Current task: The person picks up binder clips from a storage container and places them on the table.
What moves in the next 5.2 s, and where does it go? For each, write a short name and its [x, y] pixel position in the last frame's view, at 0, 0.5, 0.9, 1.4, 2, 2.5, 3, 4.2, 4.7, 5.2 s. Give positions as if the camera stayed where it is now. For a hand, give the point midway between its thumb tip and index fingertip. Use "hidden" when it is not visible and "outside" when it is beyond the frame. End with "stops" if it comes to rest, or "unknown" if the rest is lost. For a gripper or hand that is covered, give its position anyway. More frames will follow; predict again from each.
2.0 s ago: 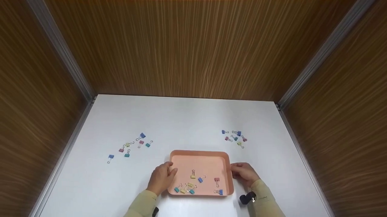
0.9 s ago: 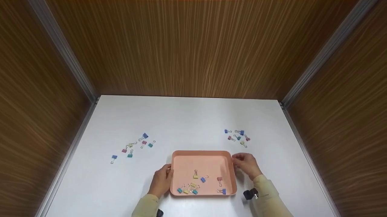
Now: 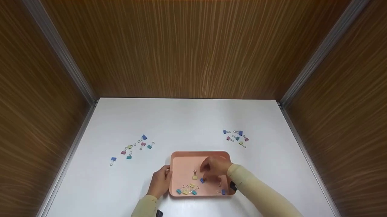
blue binder clip: [203, 180] [203, 182] [202, 176] [225, 148] [251, 144] hidden hidden [251, 144] stops
right hand: [205, 172] [204, 182] [203, 175] [226, 147] [251, 143] [251, 139] [230, 135] [197, 176] [197, 179] [195, 177]

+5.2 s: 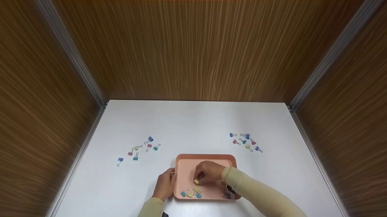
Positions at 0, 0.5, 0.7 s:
yellow binder clip: [197, 181] [205, 153] [213, 142]
right hand: [199, 180] [208, 153] [216, 143]

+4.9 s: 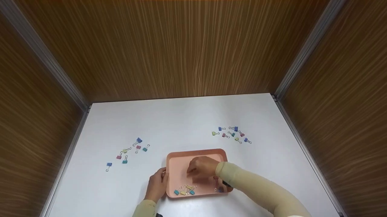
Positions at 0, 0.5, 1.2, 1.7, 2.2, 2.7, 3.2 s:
teal binder clip: [192, 192] [192, 192] [189, 179] [192, 166] [191, 167] [192, 146] [208, 131]
yellow binder clip: [190, 187] [190, 187] [186, 176] stops
right hand: [192, 175] [193, 188] [193, 174] [195, 165] [192, 165] [195, 144] [212, 131]

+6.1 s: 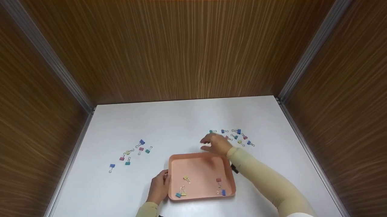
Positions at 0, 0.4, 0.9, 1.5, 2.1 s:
yellow binder clip: [186, 179] [186, 179] hidden hidden [199, 148]
right hand: [204, 144] [194, 169] [187, 178] [189, 177] [201, 147]

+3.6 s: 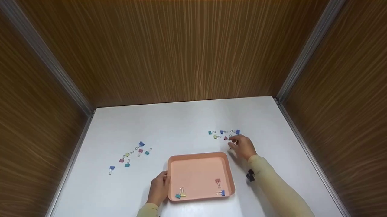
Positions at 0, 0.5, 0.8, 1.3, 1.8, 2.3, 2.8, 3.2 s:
yellow binder clip: [183, 195] [183, 195] [183, 195] [183, 195] [182, 196] [179, 183] [189, 148] [197, 140]
right hand: [232, 140] [215, 147] [195, 162] [186, 192] [185, 193] [181, 180] [191, 145] [199, 138]

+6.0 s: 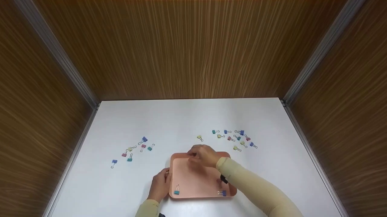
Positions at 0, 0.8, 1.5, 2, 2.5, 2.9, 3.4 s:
teal binder clip: [177, 192] [176, 194] [176, 195] [177, 193] [179, 169] [183, 147] [187, 139]
right hand: [191, 156] [180, 191] [179, 193] [179, 191] [182, 165] [185, 146] [190, 139]

